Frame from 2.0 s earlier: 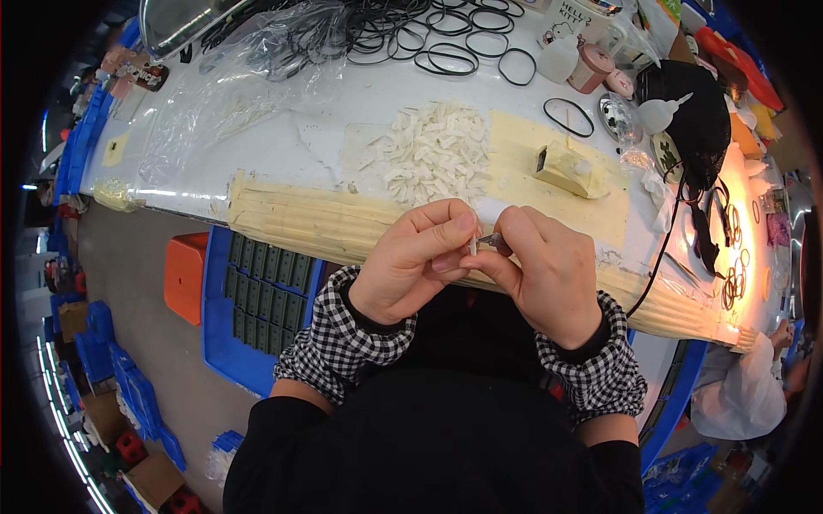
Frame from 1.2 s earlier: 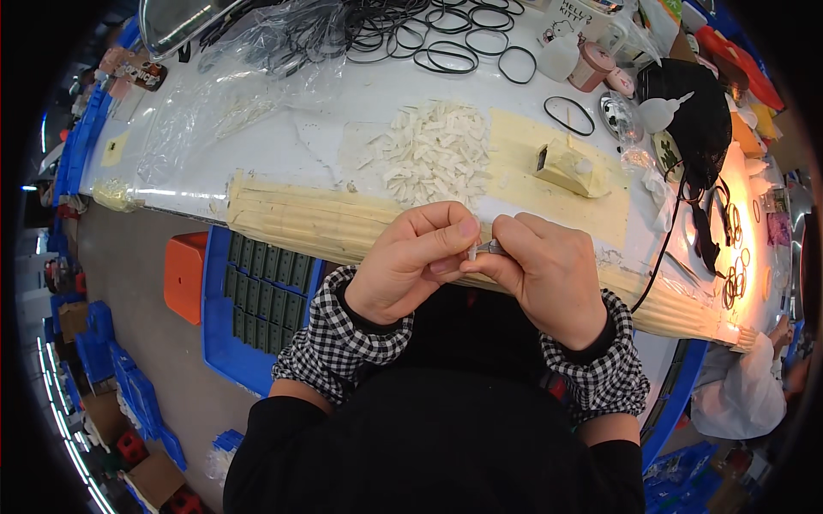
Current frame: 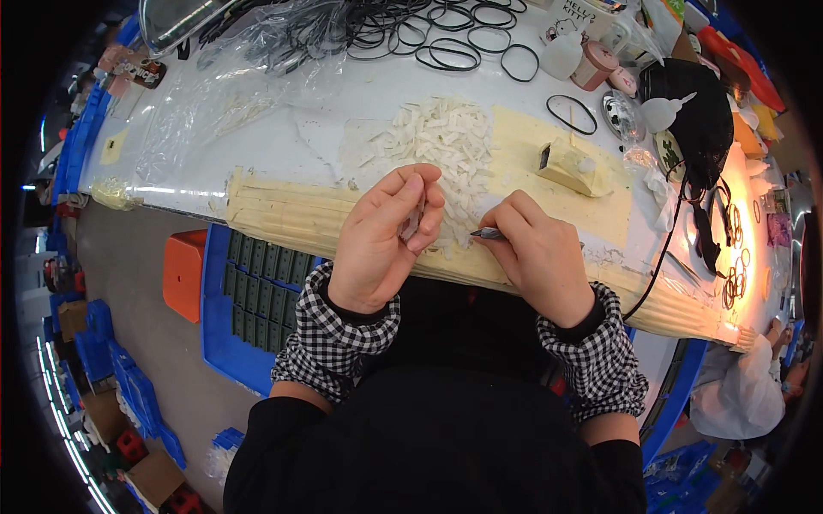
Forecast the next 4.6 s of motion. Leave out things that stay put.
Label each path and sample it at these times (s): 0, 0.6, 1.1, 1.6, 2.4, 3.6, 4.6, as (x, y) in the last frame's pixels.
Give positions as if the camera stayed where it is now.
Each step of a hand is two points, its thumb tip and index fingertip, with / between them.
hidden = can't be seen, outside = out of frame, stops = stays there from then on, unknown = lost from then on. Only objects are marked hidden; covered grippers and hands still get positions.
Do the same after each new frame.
small metal trimming blade: (489, 234) (533, 249) (508, 230) (499, 235) (494, 242) (495, 242) (534, 202)
small white plastic piece: (478, 223) (482, 203) (479, 233) (483, 239) (479, 244) hidden (438, 203)
left hand: (412, 173)/(440, 173) (461, 195)/(482, 192) (468, 202)/(474, 227) (469, 209)/(475, 229) (467, 217)/(472, 234) unknown
right hand: (491, 240)/(493, 227) (501, 223)/(489, 197) (475, 256)/(515, 235) (473, 256)/(511, 241) (472, 263)/(502, 245) (471, 265)/(500, 242) (528, 213)/(532, 196)

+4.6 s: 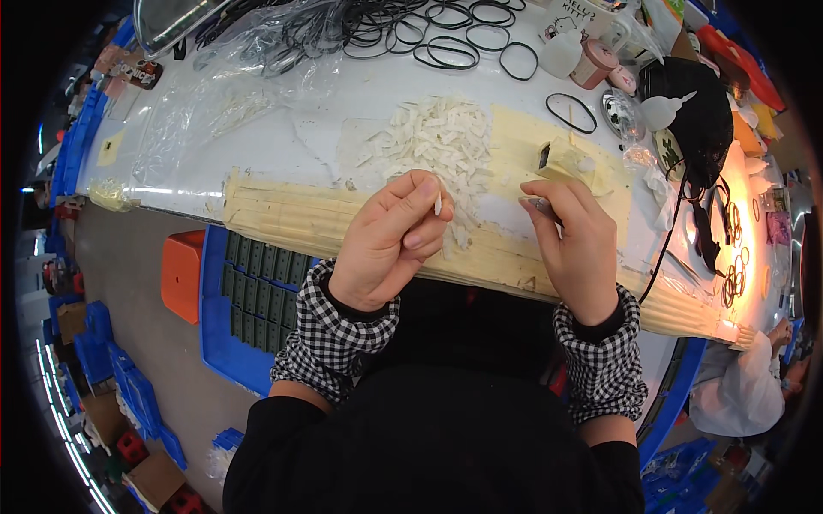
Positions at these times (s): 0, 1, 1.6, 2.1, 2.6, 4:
small metal trimming blade: (535, 202) (528, 247) (526, 269) (507, 229) (501, 230) (498, 237)
small white plastic piece: (438, 203) (480, 221) (493, 210) (481, 231) (482, 233) (481, 239)
left hand: (424, 181)/(437, 199) (477, 193)/(491, 187) (474, 195)/(489, 204) (469, 201)/(479, 225) (470, 208)/(479, 222) (468, 215)/(477, 229)
right hand: (529, 213)/(533, 196) (501, 224)/(498, 200) (497, 226)/(502, 197) (474, 260)/(516, 234) (473, 255)/(512, 233) (471, 260)/(511, 240)

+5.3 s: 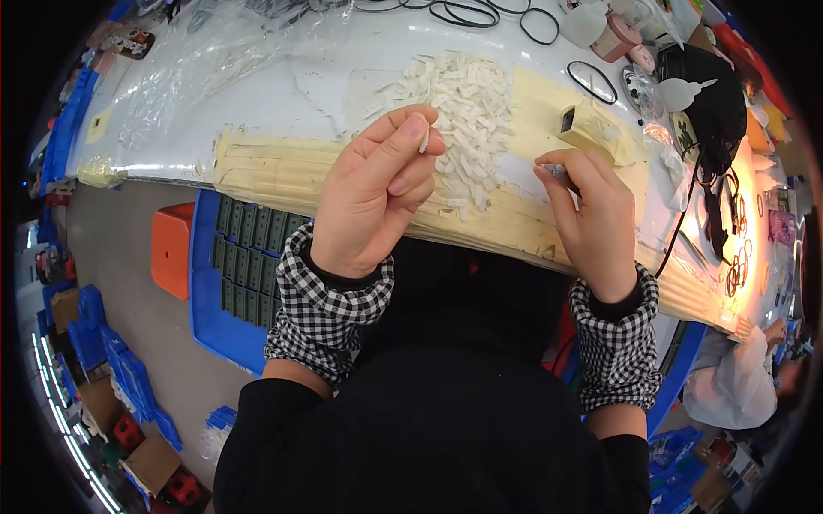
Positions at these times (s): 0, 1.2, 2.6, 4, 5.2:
small metal trimming blade: (554, 170) (523, 198) (683, 271) (582, 290) hidden
small white plastic piece: (424, 139) (476, 186) (492, 207) (561, 268) (577, 229)
left hand: (408, 118)/(430, 126) (472, 156)/(480, 163) (479, 181)/(497, 200) (558, 255)/(559, 266) (572, 199)/(573, 219)
right hand: (544, 174)/(551, 168) (517, 201)/(527, 181) (653, 259)/(663, 282) (568, 295)/(573, 306) (726, 315)/(710, 300)

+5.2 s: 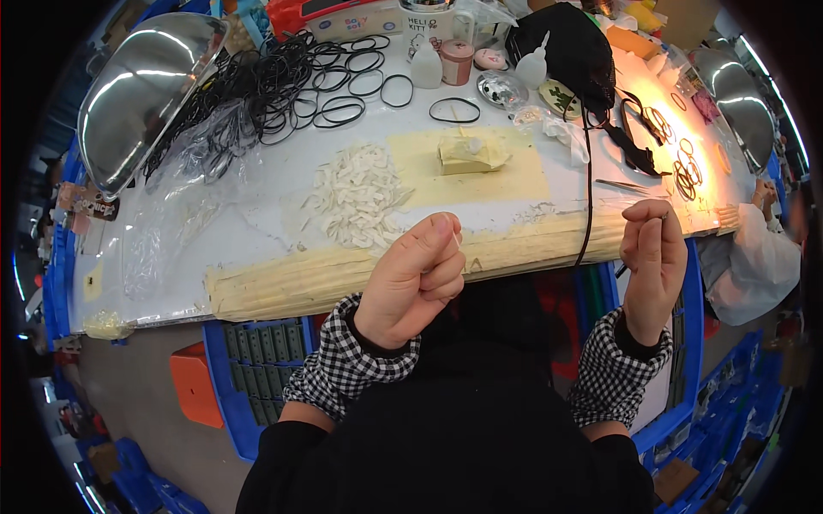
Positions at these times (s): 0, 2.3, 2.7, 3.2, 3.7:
small white plastic piece: (458, 239) (484, 211) (478, 237) (473, 240) (470, 242)
left hand: (441, 221)/(452, 234) (469, 202)/(473, 227) (464, 214)/(469, 238) (462, 217)/(465, 237) (460, 217)/(462, 239)

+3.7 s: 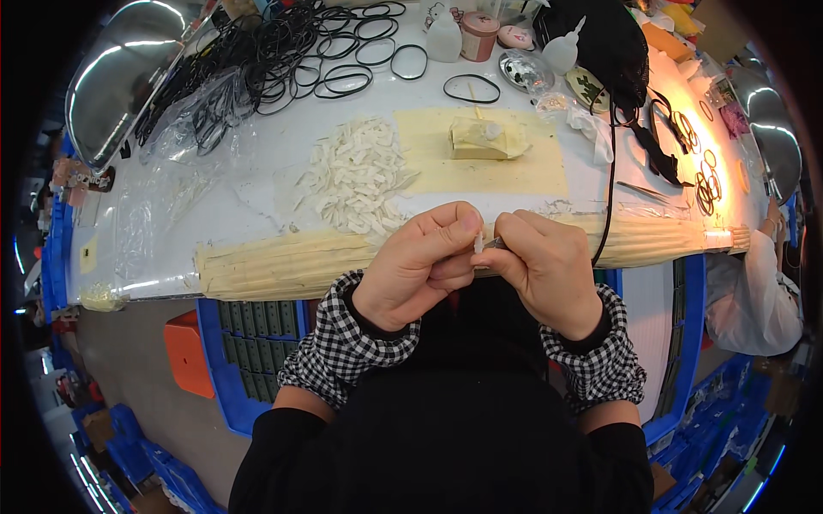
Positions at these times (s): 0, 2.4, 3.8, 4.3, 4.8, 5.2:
small metal trimming blade: (496, 243) hidden (478, 200) (448, 212) (406, 172) (401, 176)
small white plastic piece: (478, 242) (467, 182) (461, 198) (361, 209) hidden hidden
left hand: (471, 213)/(470, 237) (450, 169)/(448, 200) (444, 171)/(453, 199) (344, 194)/(361, 204) (247, 125)/(267, 125) (224, 125)/(229, 111)

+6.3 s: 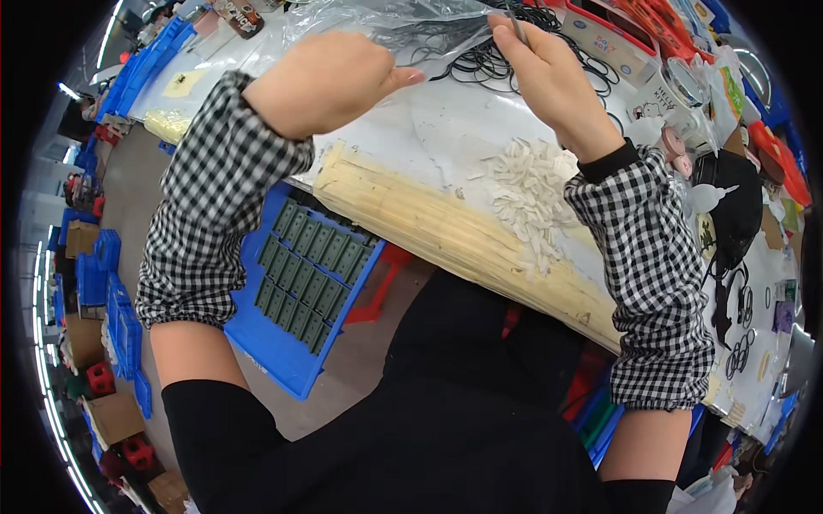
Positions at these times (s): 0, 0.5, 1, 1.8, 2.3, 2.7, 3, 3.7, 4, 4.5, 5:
small metal trimming blade: (517, 28) (602, 160) (641, 295) (603, 248) (588, 253) (584, 252) (581, 254) (580, 256) (578, 257) (577, 258) (624, 263)
small white plastic piece: hidden hidden hidden (582, 238) (580, 248) (573, 249) (571, 251) (570, 252) (569, 253) (568, 254) (541, 231)
clear plastic bag: (399, 28) (408, 96) stops
left hand: (400, 82)/(365, 75) (515, 228)/(535, 201) (554, 239)/(565, 226) (573, 214)/(577, 226) (575, 223)/(584, 233) (572, 225)/(581, 233) (570, 228)/(579, 233) (568, 230)/(577, 235) (568, 230)/(576, 238) (568, 231)/(576, 239) (540, 208)/(543, 220)
right hand: (497, 26)/(488, 13) (640, 189)/(629, 172) (620, 275)/(620, 263) (575, 258)/(597, 250) (566, 260)/(592, 262) (558, 260)/(589, 258) (557, 261)/(587, 260) (556, 264)/(587, 263) (554, 267)/(585, 263) (553, 267)/(585, 263) (607, 262)/(622, 266)

